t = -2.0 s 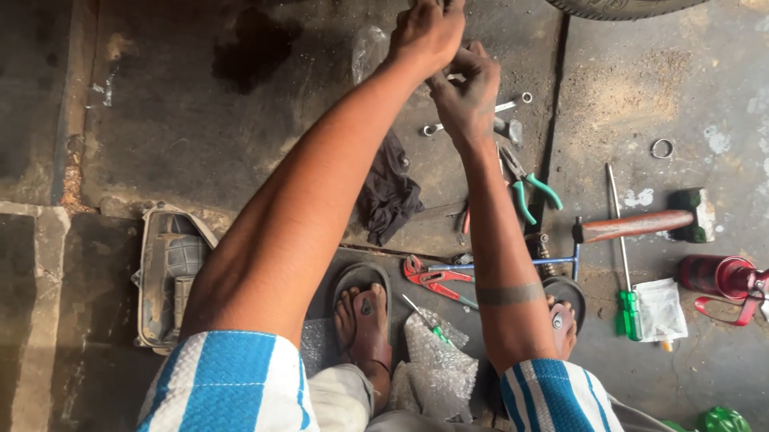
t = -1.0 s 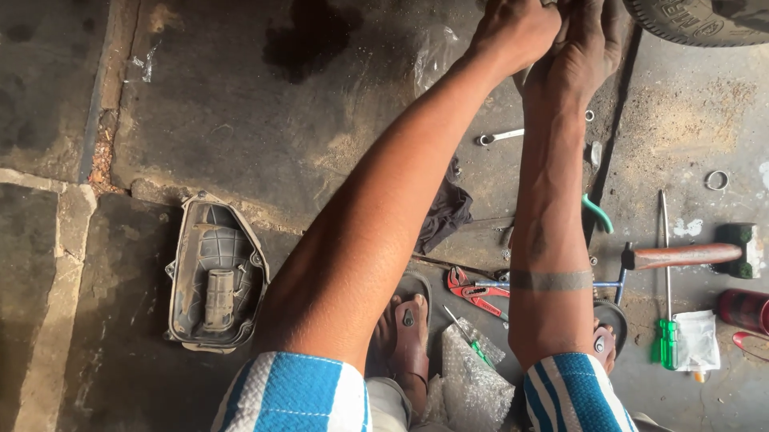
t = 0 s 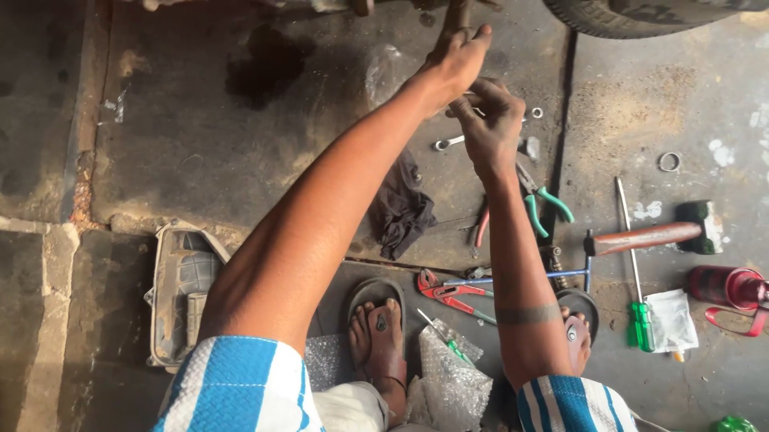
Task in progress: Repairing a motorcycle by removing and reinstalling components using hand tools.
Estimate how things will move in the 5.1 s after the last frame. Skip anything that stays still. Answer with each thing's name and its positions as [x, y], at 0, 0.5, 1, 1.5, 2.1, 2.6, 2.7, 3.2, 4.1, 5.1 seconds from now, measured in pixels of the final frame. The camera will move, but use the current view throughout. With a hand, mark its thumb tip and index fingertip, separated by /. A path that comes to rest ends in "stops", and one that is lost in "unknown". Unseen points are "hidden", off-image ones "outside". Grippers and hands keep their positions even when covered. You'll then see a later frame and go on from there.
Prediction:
small silver bolt: hidden [502, 100] [505, 110] hidden hidden hidden hidden hidden hidden [539, 107]
left hand: [486, 26]/[470, 22] [460, 16]/[450, 13] [452, 22]/[459, 27] [432, 24]/[442, 18] [496, 44]/[468, 13] [514, 43]/[466, 10] [509, 40]/[444, 10] [497, 45]/[441, 18] [508, 33]/[467, 5] [474, 9]/[471, 5]
right hand: [450, 97]/[456, 82] [525, 74]/[502, 88] [527, 86]/[503, 100] [517, 95]/[490, 107] [501, 99]/[480, 114] [504, 95]/[487, 103] [508, 92]/[491, 97] [507, 58]/[513, 60] [505, 104]/[519, 86] [531, 122]/[542, 101]

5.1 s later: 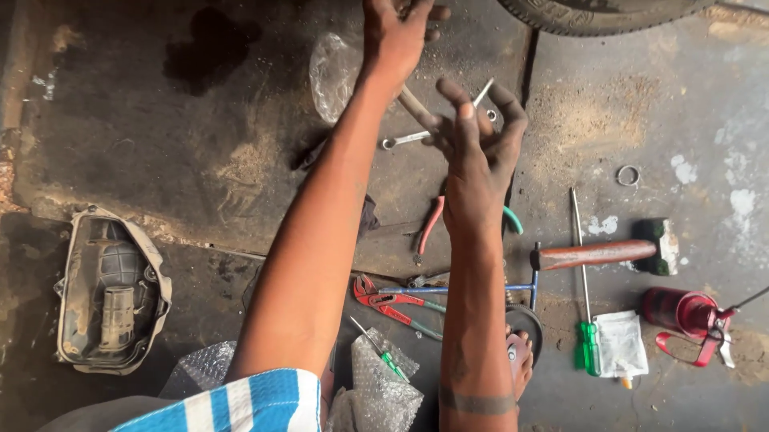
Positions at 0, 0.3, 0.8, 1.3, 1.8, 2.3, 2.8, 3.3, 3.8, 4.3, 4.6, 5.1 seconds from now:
blue T-handle socket wrench: [440, 289] [440, 289] [440, 289] [440, 289] [441, 277] [499, 229] [505, 265] [545, 341] [598, 335] [593, 235] [593, 192] [591, 151]
small silver bolt: [483, 92] [479, 16] [506, 15] [469, 91] [446, 139] [398, 77] [438, 70] outside outside outside hidden hidden
left hand: outside outside outside/[456, 10] [486, 153]/[484, 156] [458, 151]/[460, 152] [412, 89]/[426, 77] [451, 88]/[465, 72] [523, 5]/[515, 6] outside outside outside outside
right hand: [472, 107]/[489, 88] [491, 49]/[497, 29] [514, 33]/[517, 24] [495, 193]/[498, 190] [482, 270]/[480, 260] [509, 241]/[513, 226] [510, 253]/[518, 233] [640, 361]/[541, 269] [537, 355]/[589, 269] [534, 279]/[577, 235] [564, 260]/[590, 211] [564, 229]/[583, 185]

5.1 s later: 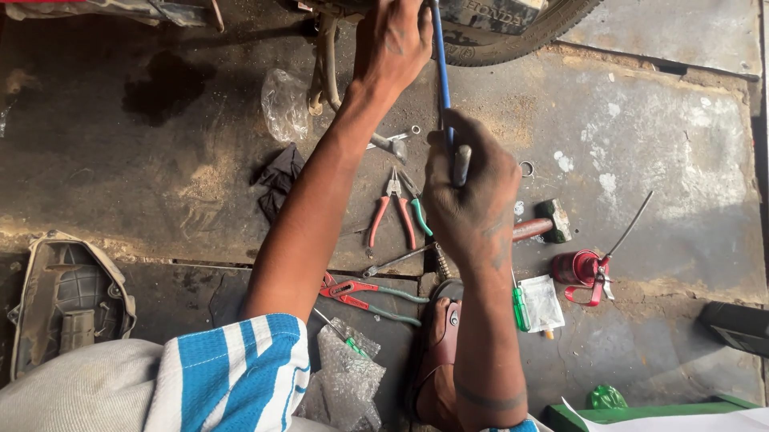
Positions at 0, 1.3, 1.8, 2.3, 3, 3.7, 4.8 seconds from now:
blue T-handle socket wrench: [445, 86] [465, 96] [439, 108] [461, 92] [482, 75] [463, 66] [463, 132]
left hand: [432, 16]/outside [402, 139]/[428, 27] [443, 84]/[450, 6] [433, 84]/[453, 18] [423, 95]/[463, 13] [411, 94]/[438, 11] [441, 101]/[470, 79]
right hand: [442, 141]/[449, 114] [431, 142]/[447, 106] [420, 147]/[432, 112] [445, 159]/[454, 114] [469, 138]/[469, 130] [432, 130]/[446, 94] [473, 152]/[471, 174]

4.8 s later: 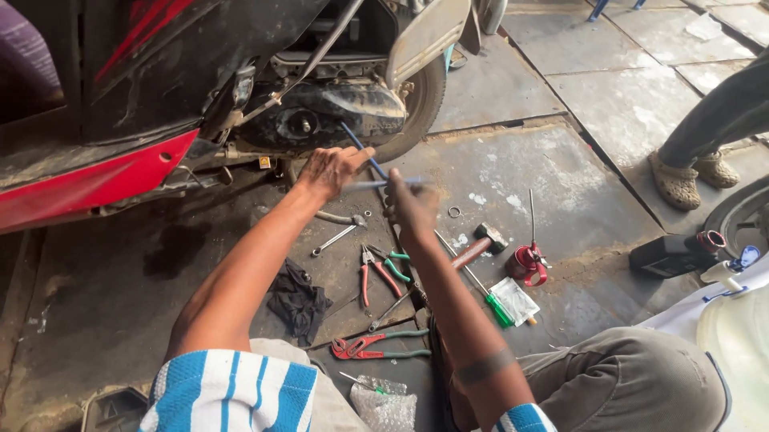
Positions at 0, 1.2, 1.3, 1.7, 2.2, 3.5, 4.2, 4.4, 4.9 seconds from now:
blue T-handle socket wrench: [371, 161] [350, 163] [347, 170] [361, 157] [371, 158] [365, 157] [374, 157] [371, 156] [367, 158]
left hand: [360, 166]/[370, 149] [306, 183]/[299, 178] [328, 177]/[326, 184] [376, 166]/[384, 169] [381, 171]/[391, 168] [375, 168]/[385, 169] [383, 166]/[391, 165] stops
right hand: [387, 176]/[394, 191] [368, 181]/[358, 193] [367, 185]/[357, 195] [393, 182]/[386, 198] [393, 175]/[389, 198] [391, 192]/[392, 189] [402, 190]/[407, 183] [399, 191]/[404, 185] [399, 191]/[406, 173]

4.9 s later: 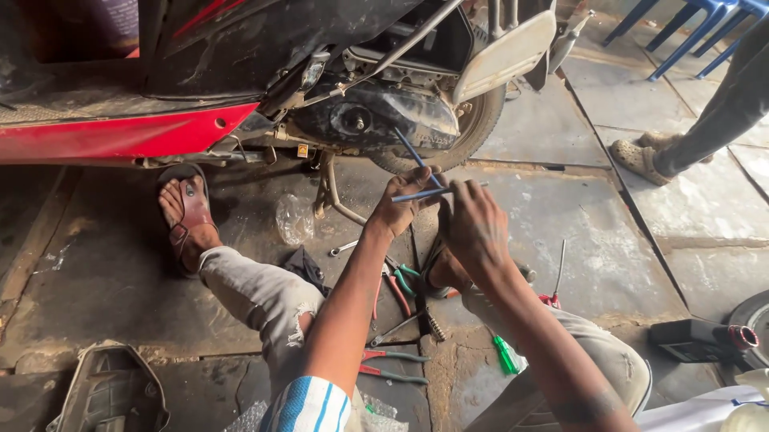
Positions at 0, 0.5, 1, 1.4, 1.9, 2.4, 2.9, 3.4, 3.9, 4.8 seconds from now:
right hand: [443, 199]/[454, 183] [448, 192]/[452, 195] [440, 192]/[441, 191] [437, 190]/[444, 189] [434, 194]/[440, 182] [441, 207]/[434, 175] [437, 195]/[435, 214] [442, 185]/[445, 204] [437, 197]/[442, 211] [448, 197]/[448, 193]

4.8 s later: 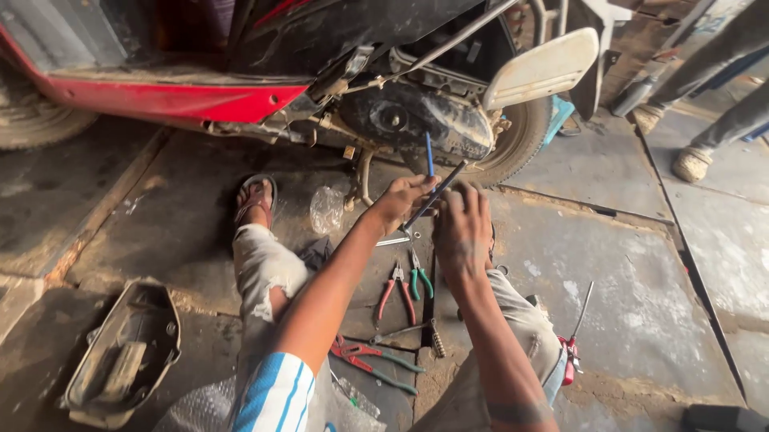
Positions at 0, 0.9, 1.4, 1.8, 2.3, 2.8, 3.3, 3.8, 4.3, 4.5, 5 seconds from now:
left hand: [434, 180]/[443, 181] [429, 177]/[438, 176] [428, 169]/[441, 175] [429, 174]/[444, 181] [437, 181]/[451, 170] [434, 180]/[448, 169] [427, 177]/[445, 171] [423, 172]/[444, 164] [434, 171]/[454, 163] [433, 170]/[459, 165] [433, 177]/[451, 168]
right hand: [440, 199]/[442, 196] [427, 208]/[434, 181] [430, 181]/[455, 179] [443, 204]/[445, 181] [420, 199]/[429, 178] [428, 186]/[446, 163] [434, 202]/[443, 219] [433, 188]/[432, 203] [447, 186]/[454, 202] [454, 197]/[451, 175] [444, 191]/[441, 176]

